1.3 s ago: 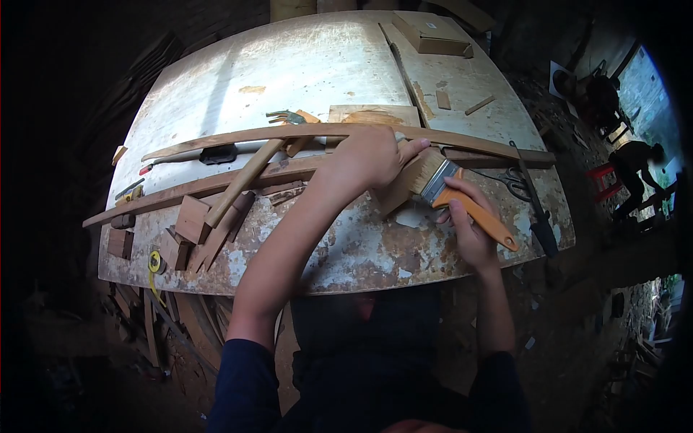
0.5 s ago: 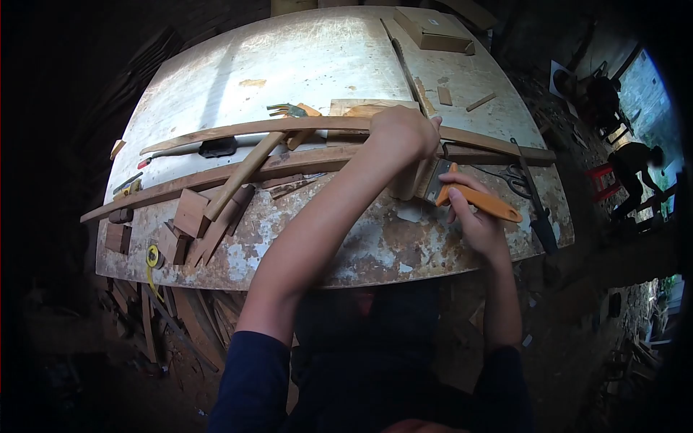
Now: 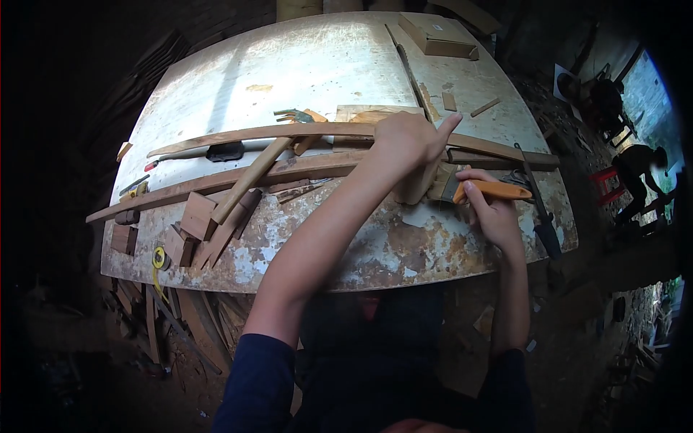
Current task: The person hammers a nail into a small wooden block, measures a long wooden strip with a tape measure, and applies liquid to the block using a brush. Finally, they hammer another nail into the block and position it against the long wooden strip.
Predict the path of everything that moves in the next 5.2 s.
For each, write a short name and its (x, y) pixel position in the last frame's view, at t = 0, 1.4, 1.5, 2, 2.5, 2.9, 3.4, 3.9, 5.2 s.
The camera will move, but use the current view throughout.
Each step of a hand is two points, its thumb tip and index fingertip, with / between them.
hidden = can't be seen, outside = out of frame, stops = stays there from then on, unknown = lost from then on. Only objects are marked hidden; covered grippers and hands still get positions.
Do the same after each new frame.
orange-handled paintbrush: (472, 188) (503, 142) (497, 153) (494, 164) (498, 161) (498, 163) (510, 146) (471, 172) (462, 180)
stack of wide wooden brushes: (420, 179) (447, 185) (446, 184) (444, 180) (448, 179) (448, 176) (455, 189) (444, 192) (452, 226)
left hand: (454, 120)/(415, 141) (442, 206)/(438, 165) (442, 205)/(438, 165) (445, 199)/(439, 160) (451, 199)/(437, 169) (450, 196)/(442, 162) (458, 209)/(444, 160) (439, 212)/(428, 138) (433, 248)/(446, 214)
right hand: (473, 181)/(463, 173) (496, 138)/(489, 141) (491, 152)/(483, 157) (490, 154)/(482, 158) (495, 153)/(486, 154) (497, 154)/(488, 157) (505, 140)/(493, 134) (461, 184)/(460, 180) (456, 197)/(461, 197)

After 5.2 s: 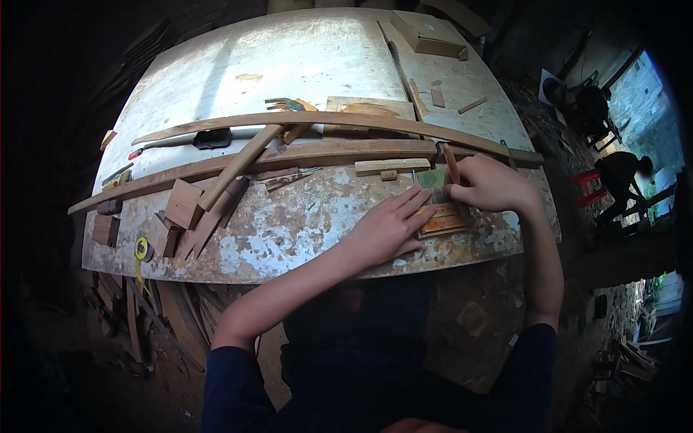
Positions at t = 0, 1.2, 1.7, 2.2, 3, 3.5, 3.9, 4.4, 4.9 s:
orange-handled paintbrush: (453, 171) (448, 180) (459, 181) (474, 164) (455, 187) (466, 196) (484, 186) (498, 183) (474, 202)
stack of wide wooden brushes: (442, 216) (427, 216) (431, 215) (447, 220) (445, 228) (440, 225) (446, 220) (452, 218) (378, 208)
left hand: (422, 237)/(436, 204) (408, 231)/(389, 179) (414, 227)/(403, 201) (425, 228)/(417, 200) (420, 243)/(417, 216) (421, 240)/(419, 222) (421, 238)/(418, 221) (422, 237)/(419, 218) (338, 204)/(339, 204)
right hand: (446, 187)/(450, 187) (441, 191)/(446, 194) (454, 192)/(459, 192) (462, 176)/(465, 182) (444, 197)/(446, 199) (457, 203)/(454, 204) (472, 196)/(472, 198) (489, 188)/(489, 186) (482, 207)/(473, 182)

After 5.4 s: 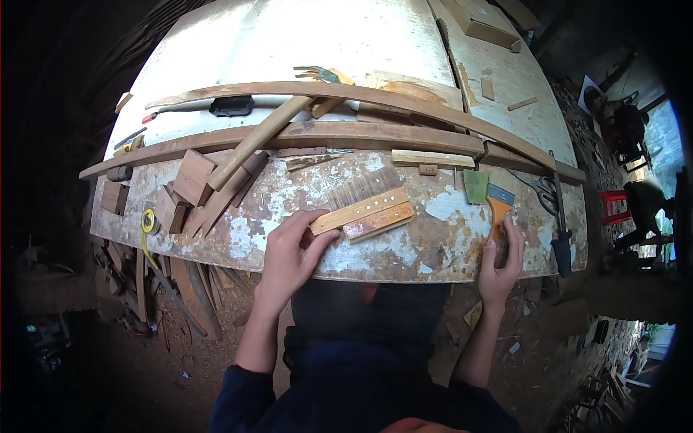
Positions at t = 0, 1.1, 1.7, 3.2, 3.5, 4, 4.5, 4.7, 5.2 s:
stack of wide wooden brushes: (368, 208) (169, 187) (184, 167) stops
claw hammer with wooden handle: (267, 130) (267, 130) (267, 130) (259, 85) (286, 68) (457, 240) (472, 246) (474, 245) (472, 254)
left hand: (333, 232)/(326, 214) (152, 218)/(149, 215) (178, 191)/(155, 183) (224, 60)/(214, 61) (226, 59)/(246, 61) (424, 318)/(437, 263) (356, 222)/(355, 207) (341, 199)/(339, 189) (340, 177)/(339, 171)
right hand: (495, 242)/(505, 220) (501, 240)/(501, 231) (500, 240)/(499, 232) (502, 239)/(501, 233) (504, 244)/(505, 238) (476, 242)/(470, 201) (475, 240)/(475, 226) stops

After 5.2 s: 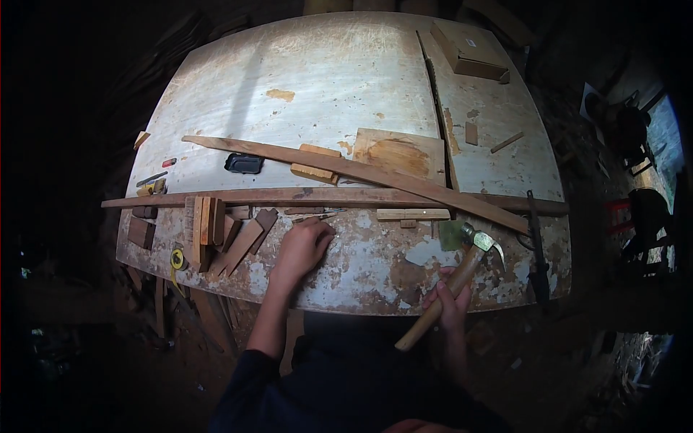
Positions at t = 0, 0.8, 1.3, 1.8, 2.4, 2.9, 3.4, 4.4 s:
small pale oblong wooden block: (413, 214) (413, 214) (413, 215) (406, 226) (409, 225) (402, 228) (382, 243) (388, 244)
left hand: (331, 238)/(330, 232) (376, 242)/(372, 236) (387, 244)/(384, 238) (381, 249)/(378, 243) (390, 237)/(392, 230) (386, 242)/(381, 228) (366, 261)/(365, 243) (374, 224)/(369, 221)

